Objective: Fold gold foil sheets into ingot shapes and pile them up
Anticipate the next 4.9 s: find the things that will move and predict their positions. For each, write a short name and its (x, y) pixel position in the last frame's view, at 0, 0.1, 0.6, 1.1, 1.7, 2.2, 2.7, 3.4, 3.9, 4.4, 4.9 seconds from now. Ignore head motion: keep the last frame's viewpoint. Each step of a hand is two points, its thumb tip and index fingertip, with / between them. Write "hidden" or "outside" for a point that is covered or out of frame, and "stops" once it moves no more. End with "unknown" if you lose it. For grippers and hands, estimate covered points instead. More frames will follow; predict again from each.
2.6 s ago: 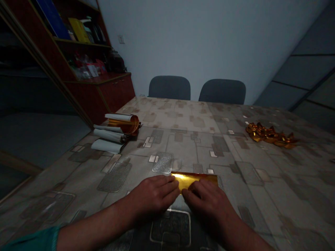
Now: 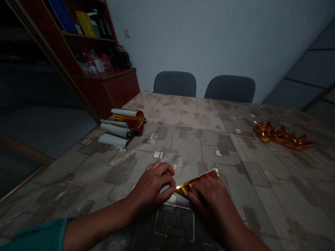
gold foil sheet: (191, 187) (191, 187) (191, 186) (192, 186) (193, 187) (197, 183) (194, 183) stops
left hand: (173, 186)/(174, 190) (173, 185)/(173, 189) (176, 186)/(173, 188) (178, 185)/(178, 186) (183, 191)/(186, 190) (181, 187)/(188, 184) (179, 198)/(190, 193) (172, 189)/(182, 188) (176, 192)/(185, 189) (175, 190)/(181, 184) (180, 186)/(181, 180)
right hand: (192, 190)/(195, 199) (192, 190)/(195, 199) (193, 188)/(194, 196) (193, 188)/(195, 195) (192, 189)/(198, 195) (195, 203)/(189, 201) (195, 201)/(184, 196) (196, 199)/(188, 196) (195, 198)/(187, 197) (209, 181)/(201, 171) (206, 181)/(208, 185)

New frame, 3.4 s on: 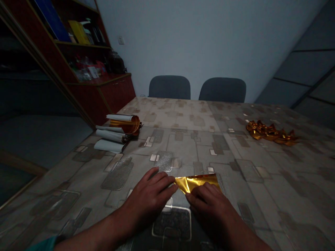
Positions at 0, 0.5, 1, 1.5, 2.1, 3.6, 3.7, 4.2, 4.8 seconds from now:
gold foil sheet: (191, 183) (190, 183) (190, 182) (189, 183) (191, 185) (177, 189) stops
left hand: (169, 191)/(178, 189) (173, 194)/(181, 190) (172, 191)/(178, 186) (177, 187)/(177, 182) (179, 186)/(182, 180) (170, 176)/(182, 177) (169, 176)/(182, 177) (173, 180)/(185, 174) (169, 180)/(180, 176)
right hand: (193, 199)/(185, 197) (192, 198)/(184, 197) (205, 180)/(197, 172) (202, 181)/(204, 184) (204, 179)/(193, 182) (186, 188)/(183, 191) (186, 187)/(184, 192) (193, 190)/(181, 188) (197, 178)/(187, 176)

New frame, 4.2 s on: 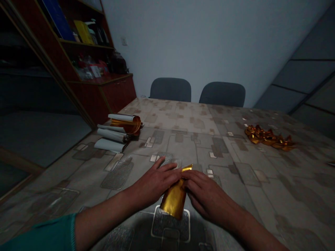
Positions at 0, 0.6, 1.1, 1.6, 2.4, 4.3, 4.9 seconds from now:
gold foil sheet: (176, 192) (176, 191) (178, 189) (179, 183) (181, 189) (178, 187) (177, 187)
left hand: (173, 181)/(184, 176) (168, 181)/(180, 178) (175, 184)/(184, 176) (177, 191)/(180, 189) (171, 199)/(172, 205) (165, 209)/(173, 205) (167, 219)/(174, 211)
right hand: (192, 192)/(180, 190) (196, 180)/(186, 178) (187, 193)/(181, 189) (180, 195)/(178, 195) (191, 183)/(182, 173) (183, 189)/(184, 193) (183, 187)/(183, 192)

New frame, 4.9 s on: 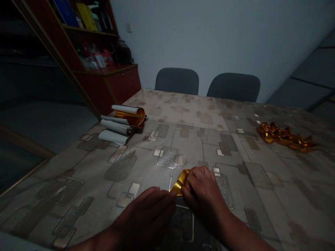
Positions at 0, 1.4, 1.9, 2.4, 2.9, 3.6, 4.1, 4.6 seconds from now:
gold foil sheet: (181, 183) (182, 183) (182, 182) (186, 181) (187, 182) (186, 178) (186, 180) (185, 181)
left hand: (171, 216)/(178, 208) (154, 212)/(174, 202) (147, 212)/(169, 199) (167, 218)/(185, 198) (184, 191)/(180, 193) (178, 181)/(182, 179) (178, 178)/(179, 176) (178, 177)/(171, 176)
right hand: (187, 184)/(187, 188) (192, 185)/(187, 189) (190, 188)/(188, 192) (192, 202)/(184, 200) (193, 186)/(185, 185) (193, 174)/(194, 174) (193, 180)/(196, 187) (193, 175)/(193, 187)

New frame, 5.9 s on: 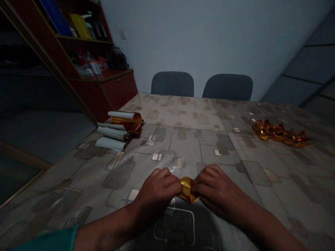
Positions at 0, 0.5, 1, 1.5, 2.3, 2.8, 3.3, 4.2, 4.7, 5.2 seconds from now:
gold foil sheet: (187, 189) (185, 191) (184, 192) (186, 194) (186, 191) (187, 192) (188, 192) (186, 192) (183, 193) (179, 192)
left hand: (178, 186)/(178, 193) (168, 202)/(186, 199) (167, 206)/(182, 205) unknown
right hand: (198, 191)/(194, 196) (192, 197)/(189, 197) (191, 190)/(190, 193) (196, 189)/(195, 192) (193, 190)/(195, 190) (191, 188)/(195, 188) (192, 187)/(195, 186) (187, 196)/(194, 190) (188, 194)/(193, 190) (190, 186)/(191, 187)

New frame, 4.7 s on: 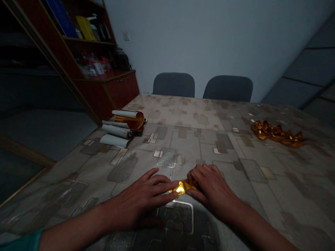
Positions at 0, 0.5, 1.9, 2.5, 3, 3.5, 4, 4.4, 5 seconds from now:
gold foil sheet: (183, 188) (179, 187) (184, 176) (185, 176) (187, 176) (189, 176) (191, 165) (185, 166) (181, 167)
left hand: (162, 220)/(184, 196) (169, 182)/(171, 181) (180, 173)/(179, 179) (182, 172)/(181, 178) (185, 176)/(185, 180) (187, 189)/(184, 182) (184, 170)/(185, 166) (179, 168)/(177, 165) (182, 168)/(177, 166)
right hand: (187, 189)/(192, 186) (190, 182)/(190, 183) (210, 157)/(205, 161) (196, 169)/(194, 176) (186, 178)/(181, 181) (191, 176)/(190, 179) (198, 162)/(195, 163) (192, 169)/(189, 173) (185, 173)/(181, 182)

